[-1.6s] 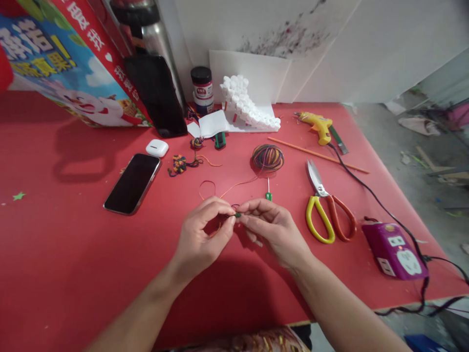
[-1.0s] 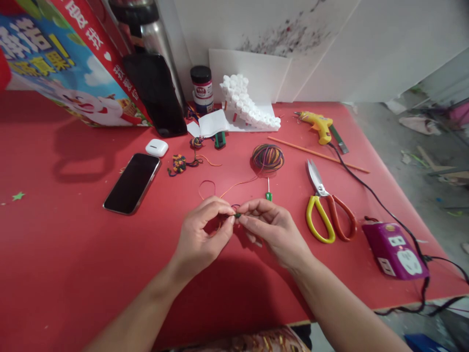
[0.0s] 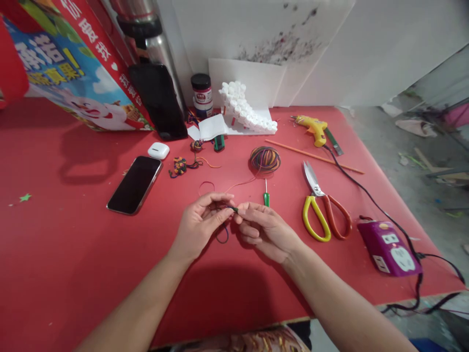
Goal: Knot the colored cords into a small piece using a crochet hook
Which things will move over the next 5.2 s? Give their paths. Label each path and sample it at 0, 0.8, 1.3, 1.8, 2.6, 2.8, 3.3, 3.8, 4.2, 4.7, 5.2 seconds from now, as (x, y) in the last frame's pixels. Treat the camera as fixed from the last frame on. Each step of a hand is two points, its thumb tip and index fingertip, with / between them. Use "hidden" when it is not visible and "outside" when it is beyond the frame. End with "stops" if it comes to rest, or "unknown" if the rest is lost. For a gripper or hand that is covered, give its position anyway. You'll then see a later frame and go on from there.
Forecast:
left hand: (235, 211)/(232, 199) (237, 213)/(231, 204) (237, 216)/(227, 201) (242, 220)/(234, 200) (245, 223)/(235, 217) (245, 225)/(237, 220) (242, 220)/(230, 216) (239, 216)/(228, 210) (240, 212)/(229, 207) (234, 207)/(234, 203) (234, 211)/(234, 210)
right hand: (239, 209)/(242, 216) (235, 214)/(231, 205) (230, 223)/(228, 209) (233, 208)/(233, 209) (233, 213)/(241, 215) (233, 219)/(243, 217) (237, 213)/(242, 214) (226, 219)/(230, 207) (228, 215)/(234, 213) (227, 213)/(235, 215) (233, 209)/(238, 214)

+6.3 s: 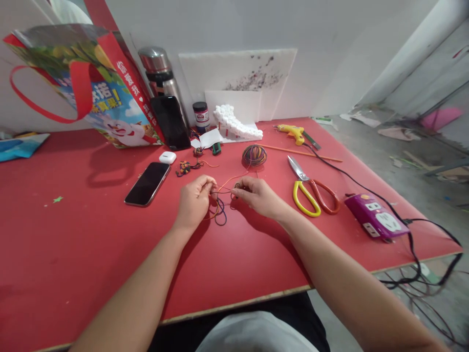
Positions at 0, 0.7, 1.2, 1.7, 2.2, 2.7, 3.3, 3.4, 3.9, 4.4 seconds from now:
multicolored knotted cord piece: (218, 197) (227, 200) (229, 199) (231, 199) (230, 197) (232, 196) (234, 193) (231, 192) stops
left hand: (212, 184)/(216, 189) (227, 192)/(230, 187) (232, 199)/(241, 193) (229, 194)/(236, 189) (226, 196)/(238, 192) (234, 198)/(238, 191) (239, 193)/(234, 198) (236, 189)/(231, 194) (234, 189)/(230, 191) (233, 189)/(227, 193)
right hand: (229, 190)/(236, 196) (234, 195)/(236, 201) (237, 196)/(238, 203) (238, 193)/(240, 200) (237, 195)/(239, 202) (235, 192)/(236, 197) (233, 183)/(238, 185) (234, 181)/(239, 186) (230, 193)/(237, 194) (232, 194)/(236, 195)

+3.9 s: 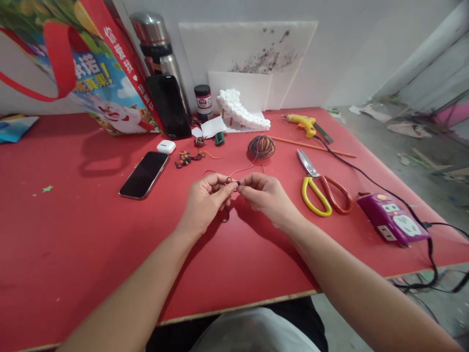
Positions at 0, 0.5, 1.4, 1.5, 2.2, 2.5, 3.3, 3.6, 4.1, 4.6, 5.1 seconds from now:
left hand: (239, 184)/(234, 186) (238, 184)/(230, 189) (237, 183)/(234, 184) (236, 183)/(234, 185) (237, 183)/(232, 189) (239, 184)/(233, 189) (238, 182)/(228, 189) (239, 185)/(231, 188) (238, 185)/(232, 190) (238, 185)/(229, 194) (234, 184)/(225, 195)

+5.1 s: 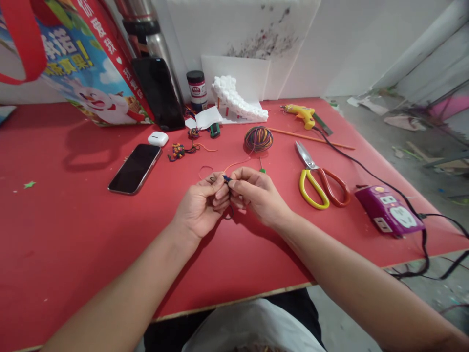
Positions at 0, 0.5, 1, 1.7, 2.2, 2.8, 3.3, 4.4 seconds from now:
left hand: (229, 178)/(220, 189) (232, 177)/(226, 181) (238, 181)/(230, 183) (231, 175)/(226, 180) (233, 180)/(232, 179) (230, 181)/(231, 173) (222, 176)/(221, 166) (226, 174)/(226, 181)
right hand: (227, 183)/(234, 186) (230, 179)/(236, 180) (230, 182)/(237, 182) (232, 173)/(236, 174) (226, 183)/(233, 186) (225, 186)/(232, 188) (225, 183)/(231, 187) (234, 166)/(230, 177)

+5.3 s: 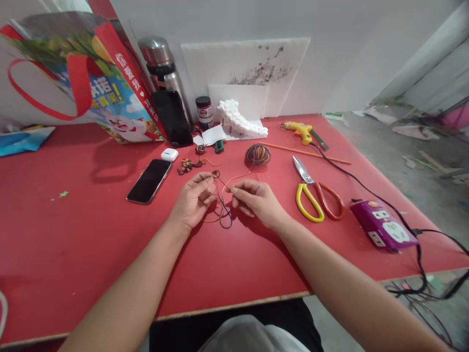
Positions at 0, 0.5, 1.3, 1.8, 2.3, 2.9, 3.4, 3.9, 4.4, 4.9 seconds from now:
left hand: (219, 180)/(211, 181) (217, 181)/(212, 180) (227, 182)/(226, 185) (226, 181)/(223, 181) (227, 183)/(222, 184) (230, 189)/(227, 191) (227, 183)/(221, 185) stops
right hand: (228, 189)/(229, 195) (238, 180)/(236, 182) (228, 181)/(232, 182) (223, 184)/(233, 185) (227, 186)/(231, 185) (228, 190)/(228, 185) (221, 186)/(231, 192) (220, 200)/(231, 202) (218, 194)/(229, 197) (222, 213)/(233, 214)

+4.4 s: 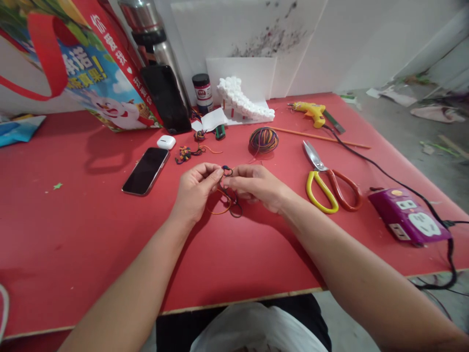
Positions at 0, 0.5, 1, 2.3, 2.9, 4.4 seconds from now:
multicolored knotted cord piece: (225, 178) (226, 178) (229, 182) (228, 184) (229, 184) (227, 189)
left hand: (229, 171)/(222, 173) (230, 172)/(224, 175) (234, 175)/(228, 178) (236, 179)/(227, 182) (238, 177)/(228, 181) (231, 181)/(224, 184)
right hand: (217, 184)/(231, 186) (223, 205)/(235, 205) (232, 173)/(236, 176) (231, 179)/(229, 180) (232, 177)/(235, 182) (222, 188)/(237, 188)

